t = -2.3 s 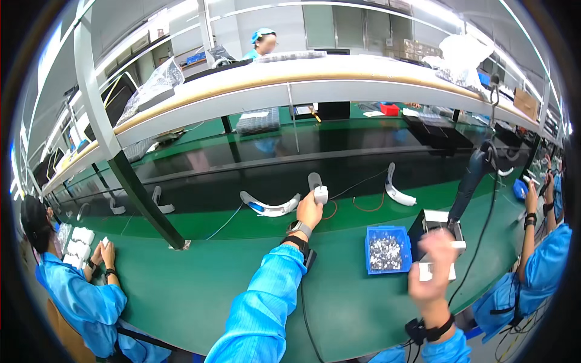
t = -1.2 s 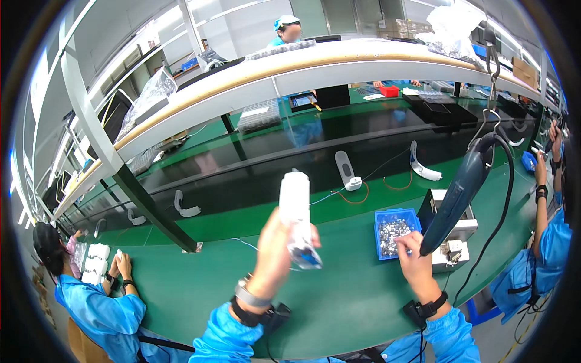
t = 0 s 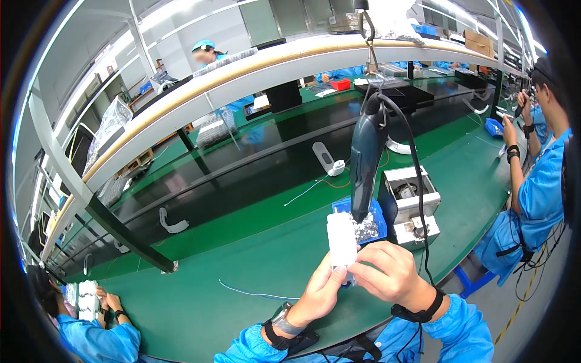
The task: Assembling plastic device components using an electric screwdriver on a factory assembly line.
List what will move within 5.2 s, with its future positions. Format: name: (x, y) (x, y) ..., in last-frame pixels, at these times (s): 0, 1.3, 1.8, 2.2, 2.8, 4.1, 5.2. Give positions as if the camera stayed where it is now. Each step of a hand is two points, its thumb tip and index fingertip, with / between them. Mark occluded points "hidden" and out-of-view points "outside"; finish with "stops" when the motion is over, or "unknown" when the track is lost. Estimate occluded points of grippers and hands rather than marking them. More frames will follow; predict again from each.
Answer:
electric screwdriver: (366, 159) (449, 198) (440, 184) (421, 184) (413, 189) (457, 205) (446, 188)
curved white plastic housing: (341, 245) (359, 245) (351, 253) (350, 253) (350, 253) (361, 239) (371, 234)
left hand: (344, 267)/(352, 247) (353, 264)/(367, 256) (352, 259)/(368, 255) unknown
right hand: (357, 274)/(355, 263) (435, 192)/(440, 182) (495, 166)/(416, 156) (487, 169)/(380, 167) (479, 180)/(370, 176) (484, 214)/(444, 185) (469, 178)/(434, 174)

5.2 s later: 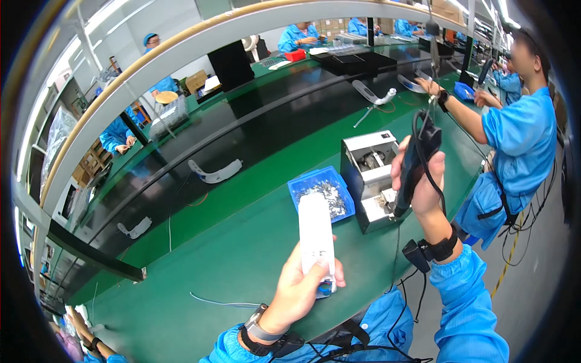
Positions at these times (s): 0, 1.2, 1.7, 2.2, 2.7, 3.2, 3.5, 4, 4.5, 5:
electric screwdriver: (416, 163) (415, 229) (411, 219) (326, 164) stops
curved white plastic housing: (317, 240) (333, 237) (349, 237) (133, 198) (255, 156) stops
curved white plastic housing: (135, 230) (135, 230) (135, 230) (135, 230) (151, 211) (84, 243) (129, 303) (261, 282) (253, 277) (272, 271)
left hand: (325, 256)/(331, 237) (342, 277)/(337, 242) (342, 274)/(345, 252) (200, 186)/(192, 178) (186, 208)/(178, 203) (163, 214)/(168, 210) (215, 251)/(233, 243) (306, 273)/(304, 251) (299, 273)/(295, 242) (300, 271)/(311, 252)
right hand: (445, 154)/(399, 147) (523, 221)/(361, 202) (517, 198)/(400, 175) (370, 213)/(384, 175) (320, 222)/(315, 217) (318, 219)/(320, 216) (316, 209)/(317, 208) (315, 265)/(310, 258) (312, 275)/(306, 268) (382, 181)/(395, 125)

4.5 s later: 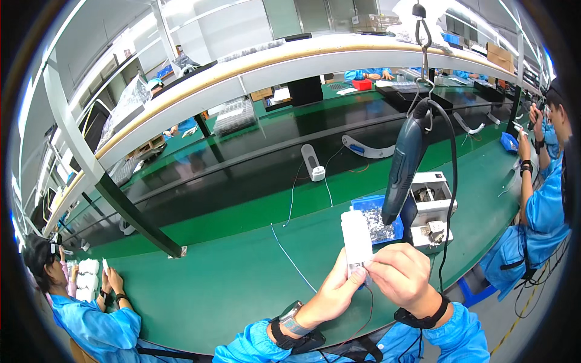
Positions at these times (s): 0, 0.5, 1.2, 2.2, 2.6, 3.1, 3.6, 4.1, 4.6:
electric screwdriver: (405, 163) (405, 163) (468, 198) (456, 196) (427, 203) (416, 218) (426, 209) (470, 208) (467, 209)
curved white plastic housing: (357, 245) (368, 245) (372, 247) (365, 253) (356, 256) (353, 252) (364, 258) (373, 246) (375, 243)
left hand: (363, 268)/(363, 243) (363, 267)/(374, 253) (358, 268)/(369, 257) (356, 260)/(370, 252) (358, 261)/(372, 255) (358, 259)/(370, 253) (362, 262)/(373, 255) (354, 256)/(366, 248) (355, 258)/(367, 250)
right hand: (374, 271)/(374, 262) (446, 194)/(458, 156) (457, 185)/(461, 175) (525, 176)/(424, 152) (507, 183)/(397, 165) (487, 226)/(375, 194) (502, 203)/(387, 188) (499, 212)/(464, 184) (490, 215)/(458, 192)

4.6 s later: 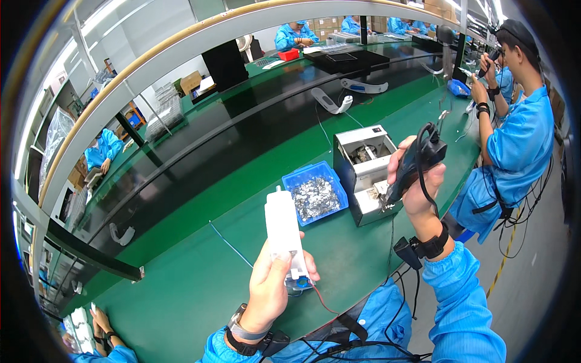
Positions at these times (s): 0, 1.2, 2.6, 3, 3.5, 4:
electric screwdriver: (415, 165) (422, 168) (265, 248) (251, 241) (395, 158) (405, 137)
curved white plastic housing: (285, 238) (281, 252) (251, 251) (261, 253) (227, 158) (202, 166)
left hand: (284, 249)/(299, 235) (317, 265)/(315, 235) (303, 254)/(302, 232) (309, 261)/(308, 236) (244, 170)/(245, 166) (216, 186)/(214, 167)
right hand: (447, 168)/(400, 146) (507, 140)/(409, 113) (482, 206)/(295, 157) (456, 201)/(238, 197) (452, 114)/(375, 113) (445, 111)/(391, 99)

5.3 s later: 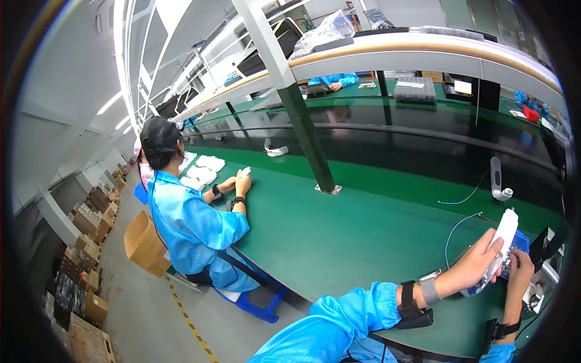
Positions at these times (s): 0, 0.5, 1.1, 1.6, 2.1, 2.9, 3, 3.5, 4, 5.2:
curved white plastic housing: (496, 250) (512, 245) (518, 252) (519, 253) (528, 258) (535, 262) (533, 264) (527, 270) (526, 267) (524, 275)
left hand: (501, 237)/(503, 242) (495, 251)/(505, 251) (497, 266)/(505, 253) (495, 271)/(505, 259) (499, 277)/(506, 270) (505, 275)/(510, 273) (504, 278)/(511, 274) (505, 276)/(511, 275) (507, 272)/(514, 270) (508, 270)/(513, 271)
right hand: (516, 256)/(517, 254) (504, 265)/(509, 263) (500, 279)/(507, 273) (504, 287)/(510, 277) unknown

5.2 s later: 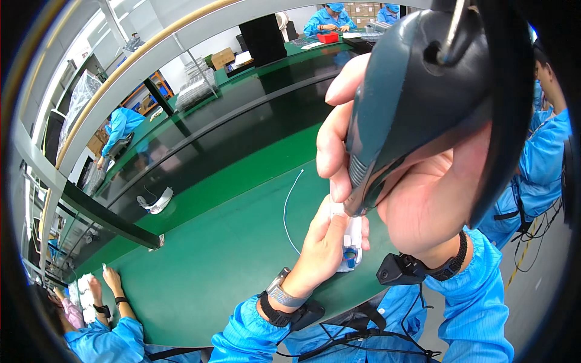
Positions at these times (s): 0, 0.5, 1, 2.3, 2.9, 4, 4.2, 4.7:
electric screwdriver: (413, 109) (430, 106) (424, 106) (433, 113) (431, 112) (434, 111) (434, 111) (429, 108)
curved white plastic housing: (350, 227) (346, 214) (348, 211) (346, 211) hidden hidden (346, 210) (345, 211)
right hand: (513, 99)/(347, 93) (520, 103)/(374, 67) (515, 97)/(361, 84) (531, 120)/(375, 82) (533, 126)/(371, 82) (526, 112)/(386, 66) (526, 114)/(387, 67) (523, 112)/(382, 74)

